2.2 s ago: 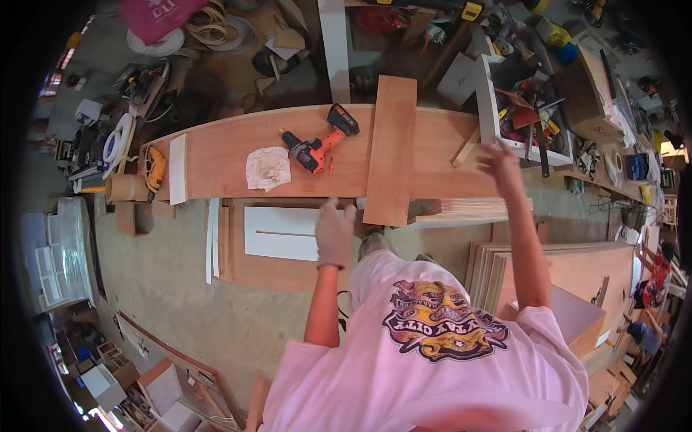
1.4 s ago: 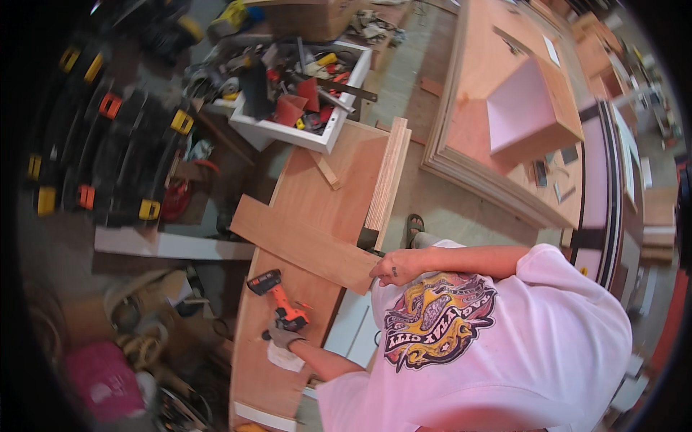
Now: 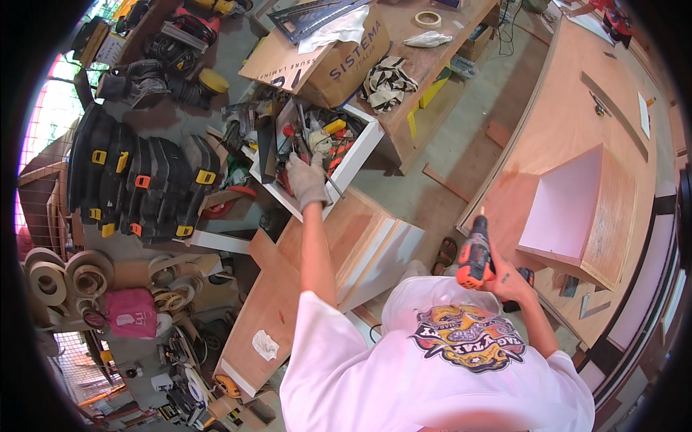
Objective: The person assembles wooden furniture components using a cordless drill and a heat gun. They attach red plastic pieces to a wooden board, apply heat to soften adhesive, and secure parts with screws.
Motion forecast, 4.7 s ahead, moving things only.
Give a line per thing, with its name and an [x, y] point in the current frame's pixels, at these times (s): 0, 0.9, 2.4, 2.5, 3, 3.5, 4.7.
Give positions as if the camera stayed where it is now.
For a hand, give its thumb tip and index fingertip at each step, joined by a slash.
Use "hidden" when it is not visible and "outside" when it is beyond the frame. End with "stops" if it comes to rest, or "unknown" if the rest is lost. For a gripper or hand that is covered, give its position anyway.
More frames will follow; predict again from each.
orange and black cordless drill: [479, 262] [503, 157] outside outside outside hidden outside
left hand: [316, 154]/[294, 156] [360, 36]/[393, 39] outside outside outside unknown
right hand: [477, 287]/[491, 236] [494, 185]/[513, 152] outside outside outside unknown

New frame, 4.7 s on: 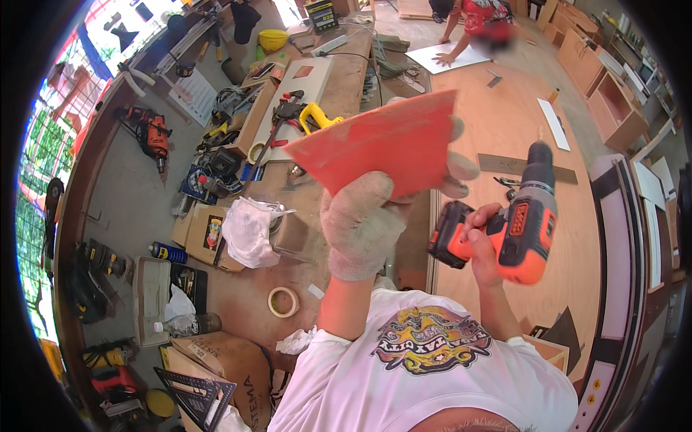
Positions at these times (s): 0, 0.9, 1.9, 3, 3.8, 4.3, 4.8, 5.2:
orange and black cordless drill: [512, 227] [457, 284] [466, 288] [403, 47] [336, 56] [334, 48] stops
red plastic glue spreader: [378, 146] [454, 143] [464, 138] [347, 91] [348, 92] [337, 135] [337, 187] [309, 200]
yellow heat gun: [318, 118] [318, 118] [318, 118] [318, 118] [318, 118] [318, 118] [322, 143] [291, 103]
left hand: [388, 175]/[417, 106] [429, 153]/[445, 121] [469, 151]/[461, 150] [347, 93]/[354, 97] [353, 89]/[357, 94] [343, 135]/[349, 134] [341, 186]/[342, 190] [318, 200]/[316, 201]
right hand: [468, 233]/[482, 220] [452, 305]/[453, 304] [462, 301]/[463, 301] [410, 74]/[411, 74] [338, 82]/[336, 77] [361, 84]/[351, 75] [338, 134]/[317, 144] [321, 112]/[311, 120]

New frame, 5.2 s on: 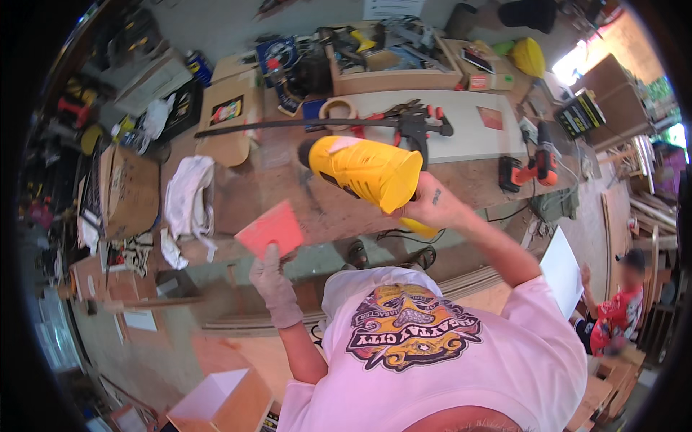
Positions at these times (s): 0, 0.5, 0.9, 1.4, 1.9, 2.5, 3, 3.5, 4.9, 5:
red plastic glue spreader: [271, 231] [345, 158] [216, 342] [334, 421] [336, 175] [318, 175] [330, 169] [328, 169] [333, 169] [325, 174]
yellow heat gun: [368, 173] [407, 164] [465, 136] [508, 181] [478, 240] [426, 253] [423, 248] [425, 235] [411, 245] [425, 225]
left hand: [270, 246]/[277, 237] [334, 176]/[346, 155] [253, 332]/[270, 337] [370, 394]/[376, 389] [337, 193]/[342, 192] [322, 195]/[325, 186] [333, 195]/[335, 182] [331, 192]/[335, 186] [333, 203]/[335, 194] [331, 195]/[333, 186]
right hand: [385, 214]/[376, 196] [418, 189]/[394, 179] [476, 180]/[447, 167] [496, 223]/[504, 198] [467, 274]/[477, 254] [443, 270]/[452, 245] [428, 271]/[433, 246] [413, 272]/[411, 248] [429, 272]/[426, 247] [436, 264]/[436, 239]

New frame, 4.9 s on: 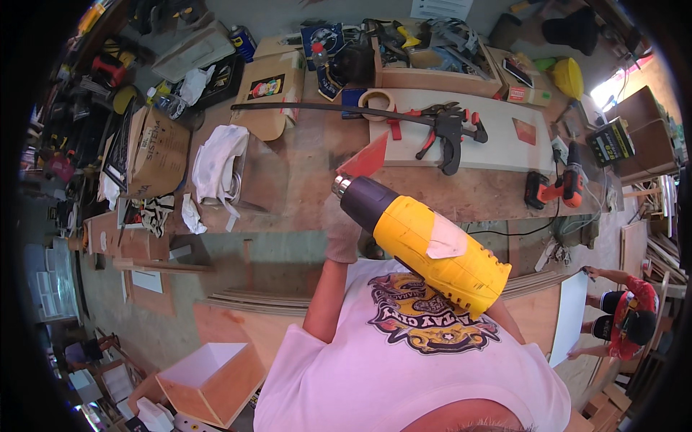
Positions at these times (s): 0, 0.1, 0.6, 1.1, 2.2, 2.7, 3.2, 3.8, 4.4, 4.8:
red plastic glue spreader: [365, 158] [357, 162] [359, 157] [328, 156] [349, 155] [363, 150] [361, 151] [368, 153] [363, 151] [357, 147]
yellow heat gun: [430, 244] [448, 226] [427, 247] [476, 226] [499, 232] [480, 236] [472, 234] [461, 233] [470, 233] [459, 232]
left hand: [361, 190]/[364, 182] [361, 183]/[363, 174] [357, 183]/[364, 176] [333, 178]/[339, 172] [334, 172]/[316, 148] [354, 173]/[349, 174] [354, 172]/[350, 172] [365, 178]/[361, 179] [361, 174]/[359, 171] [353, 172]/[354, 165]
right hand: [444, 274]/[445, 249] [451, 267]/[455, 242] [439, 288]/[450, 254] [467, 258]/[476, 237] [491, 272]/[502, 249] [475, 273]/[489, 245] [465, 274]/[480, 243] [462, 281]/[478, 244] [468, 287]/[482, 245] [459, 279]/[467, 249]

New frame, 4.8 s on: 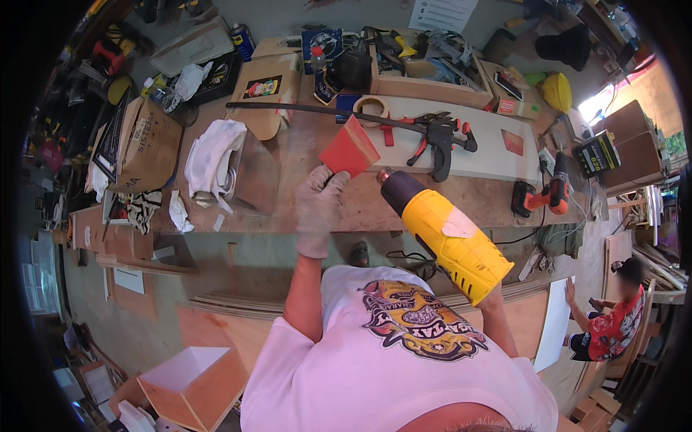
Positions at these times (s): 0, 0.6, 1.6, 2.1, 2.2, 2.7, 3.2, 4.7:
red plastic glue spreader: [350, 149] [353, 165] [333, 147] [344, 154] [350, 157] [350, 157] [334, 144] hidden
yellow heat gun: [448, 235] [476, 232] [444, 236] [452, 237] [470, 243] [477, 248] [454, 259] [523, 316]
left hand: [346, 174]/[346, 167] [341, 186]/[340, 171] [330, 173]/[329, 164] [341, 177]/[340, 182] [344, 181]/[342, 187] [344, 179]/[344, 178] [323, 163]/[337, 150] [498, 161]/[499, 135]
right hand: [448, 282]/[457, 252] [455, 279]/[466, 246] [440, 280]/[452, 246] [444, 280]/[455, 248] [444, 278]/[454, 246] [443, 276]/[449, 247] [442, 288]/[452, 264] [496, 324]/[508, 320]

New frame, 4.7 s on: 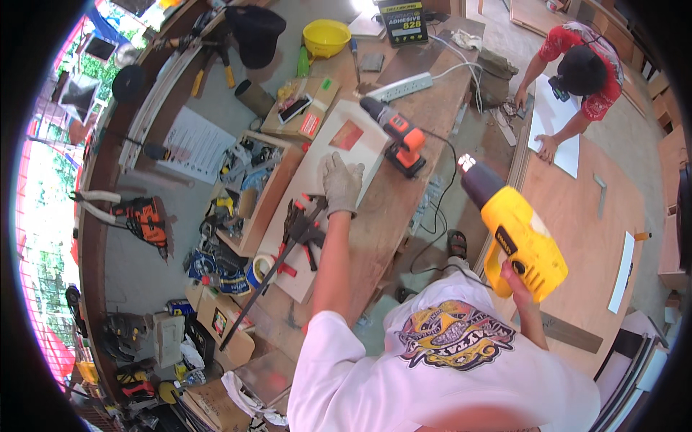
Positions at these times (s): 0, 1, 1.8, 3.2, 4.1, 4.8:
worn red plastic glue spreader: [346, 135] [366, 177] [386, 244] stops
yellow heat gun: [519, 235] [508, 191] [449, 216] [400, 234] [395, 235] [418, 218]
left hand: [358, 166]/[334, 152] [375, 192]/[362, 180] [350, 288]/[338, 283] stops
right hand: [503, 273]/[510, 256] [529, 225]/[523, 203] [470, 242]/[460, 218] [419, 256]/[417, 238] [412, 255]/[410, 238] [438, 242]/[435, 227]

